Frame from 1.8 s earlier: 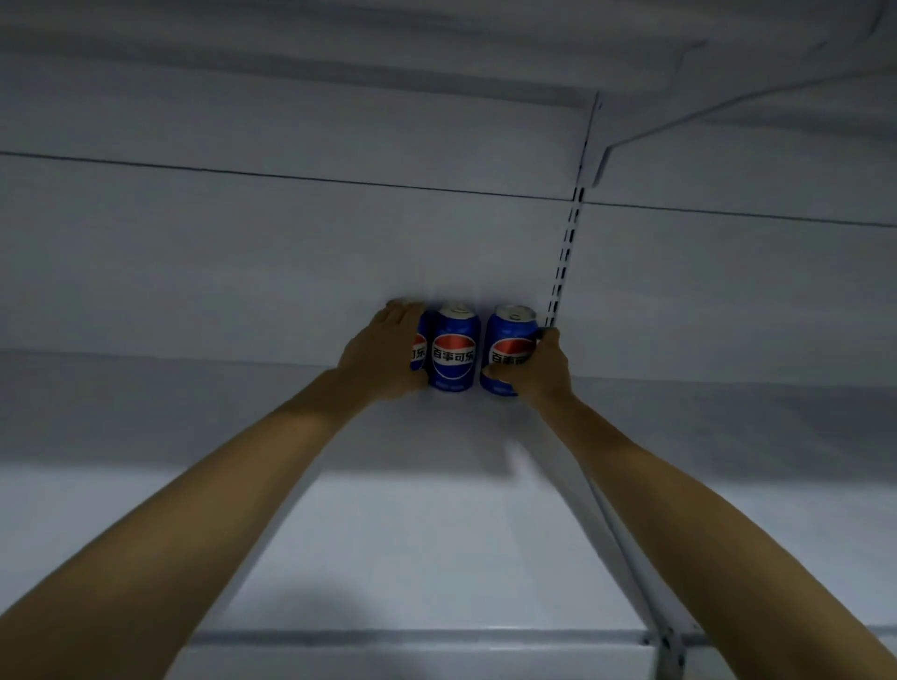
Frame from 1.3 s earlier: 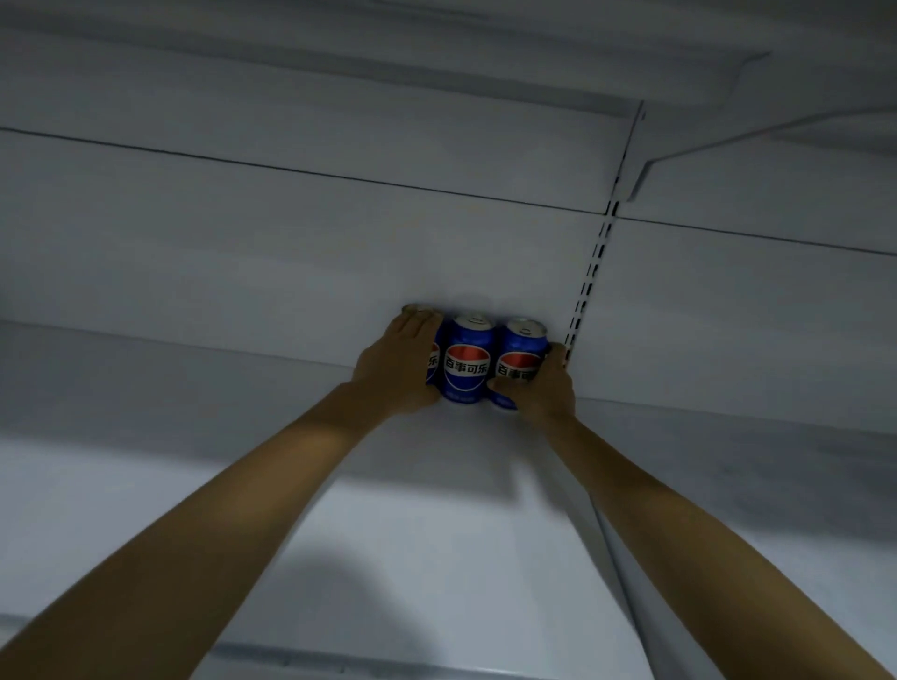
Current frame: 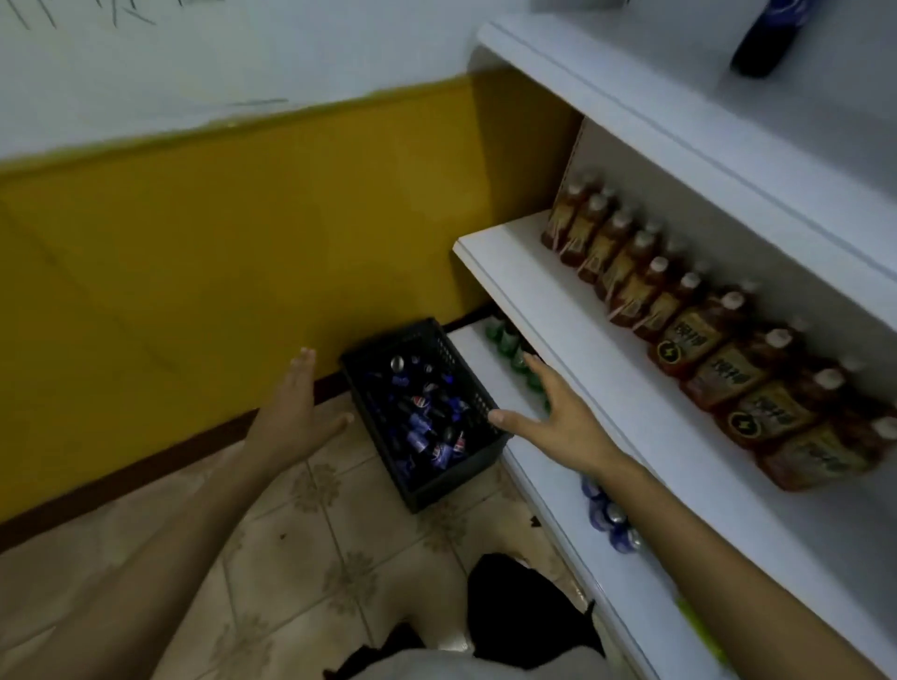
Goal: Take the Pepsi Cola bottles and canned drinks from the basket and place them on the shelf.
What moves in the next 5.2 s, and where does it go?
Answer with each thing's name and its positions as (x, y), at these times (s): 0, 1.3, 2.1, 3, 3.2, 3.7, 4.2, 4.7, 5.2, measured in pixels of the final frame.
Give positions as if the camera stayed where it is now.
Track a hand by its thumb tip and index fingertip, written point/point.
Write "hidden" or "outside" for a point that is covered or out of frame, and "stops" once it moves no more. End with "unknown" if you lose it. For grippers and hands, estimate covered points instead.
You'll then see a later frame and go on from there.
Pepsi bottle with blue cap: (442, 454) (438, 441) (445, 377) (448, 161) (484, 86) outside outside outside outside
left hand: (355, 412)/(307, 347) (429, 434)/(423, 428) (421, 398)/(414, 390) (415, 230)/(431, 211) (458, 195)/(481, 169) (683, 88)/(720, 56) (766, 87)/(783, 24) (772, 94)/(768, 22) (767, 93)/(770, 29)
right hand: (492, 414)/(522, 350) (434, 431)/(452, 438) (431, 385)/(450, 372) (428, 146)/(460, 134) (436, 144)/(481, 129) (667, 33)/outside (798, 36)/(868, 12) (787, 49)/(854, 30) (789, 47)/(849, 32)

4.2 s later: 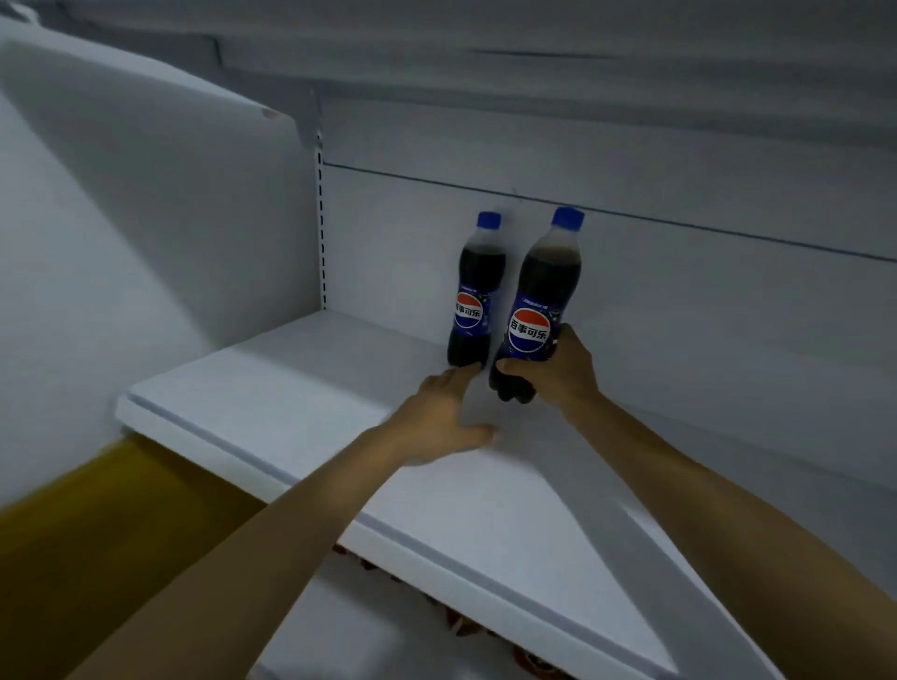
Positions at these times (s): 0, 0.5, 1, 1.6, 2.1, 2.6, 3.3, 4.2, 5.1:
Pepsi bottle with blue cap: (538, 308) (520, 309) stops
left hand: (502, 431)/(480, 358) (500, 405)/(461, 338) (495, 402)/(465, 340) (471, 402)/(452, 339) outside outside outside outside unknown
right hand: (498, 366)/(537, 335) (489, 358)/(527, 332) (488, 356)/(524, 334) (481, 354)/(522, 344) (33, 537)/(96, 496) outside outside outside unknown

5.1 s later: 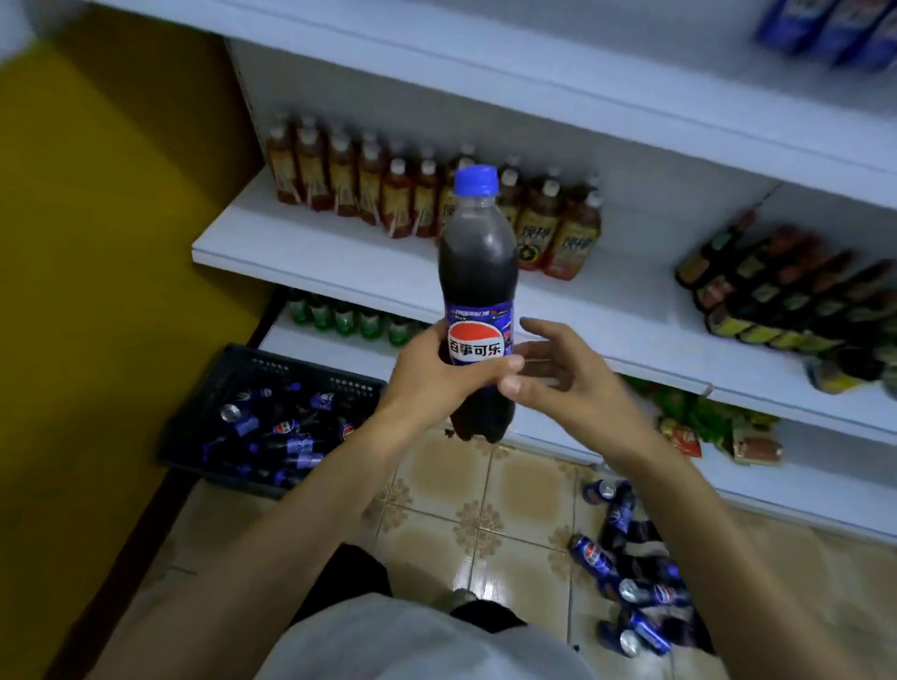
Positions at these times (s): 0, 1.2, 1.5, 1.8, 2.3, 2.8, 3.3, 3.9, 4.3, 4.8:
Pepsi bottle with blue cap: (478, 304) outside outside outside outside outside outside outside outside hidden
left hand: (520, 364)/(492, 334) outside outside outside outside outside outside (318, 263)/(253, 265) (259, 374)/(216, 375) (135, 470)/(136, 454)
right hand: (506, 378)/(517, 316) outside outside outside outside outside outside (412, 244)/(413, 219) (364, 359)/(378, 358) (267, 440)/(291, 450)

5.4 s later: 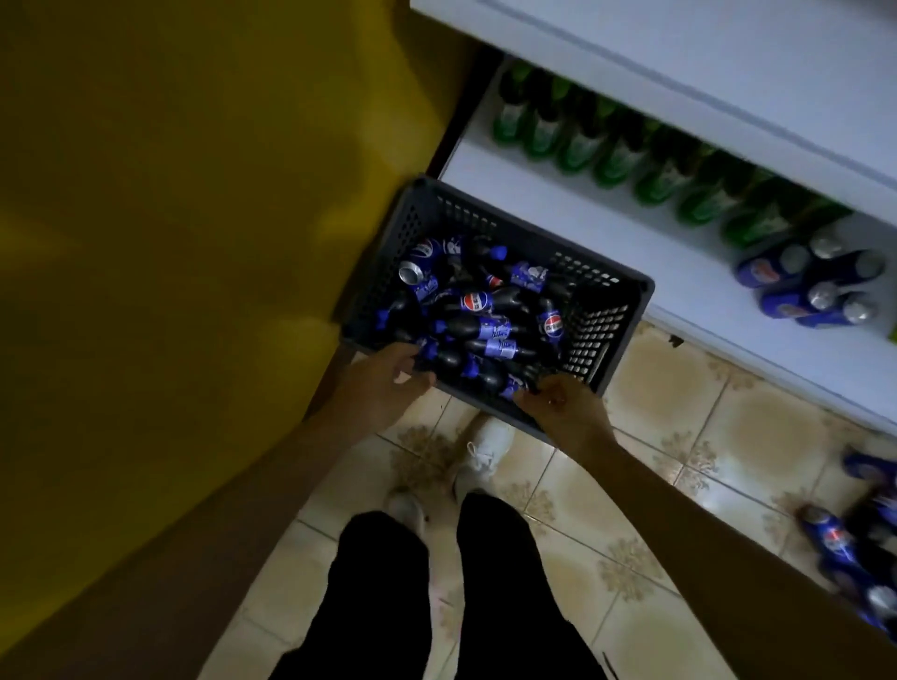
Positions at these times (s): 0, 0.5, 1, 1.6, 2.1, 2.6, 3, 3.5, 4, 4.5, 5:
blue Pepsi can: (418, 262) (418, 262) (418, 262) (473, 358) outside hidden hidden hidden hidden hidden hidden
left hand: (429, 375)/(419, 348) (425, 301)/(414, 298) (406, 300)/(407, 300) (518, 339)/(494, 337) outside unknown
right hand: (514, 391)/(534, 392) (426, 297)/(447, 295) (416, 246)/(422, 268) (467, 361)/(473, 372) outside unknown

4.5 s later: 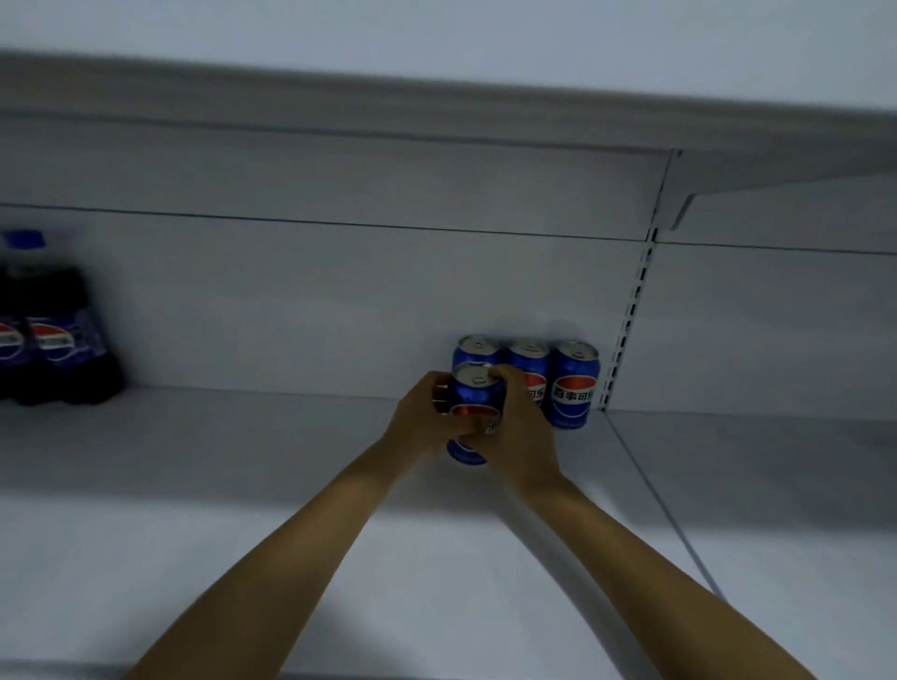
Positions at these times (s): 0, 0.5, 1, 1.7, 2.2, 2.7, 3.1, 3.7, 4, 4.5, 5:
blue Pepsi can: (474, 414) (478, 410) (416, 496) hidden hidden hidden hidden hidden hidden hidden hidden
left hand: (490, 426)/(465, 388) (494, 419)/(455, 372) outside/(79, 511) unknown
right hand: (455, 433)/(486, 370) (472, 438)/(511, 364) (201, 627)/(218, 513) unknown

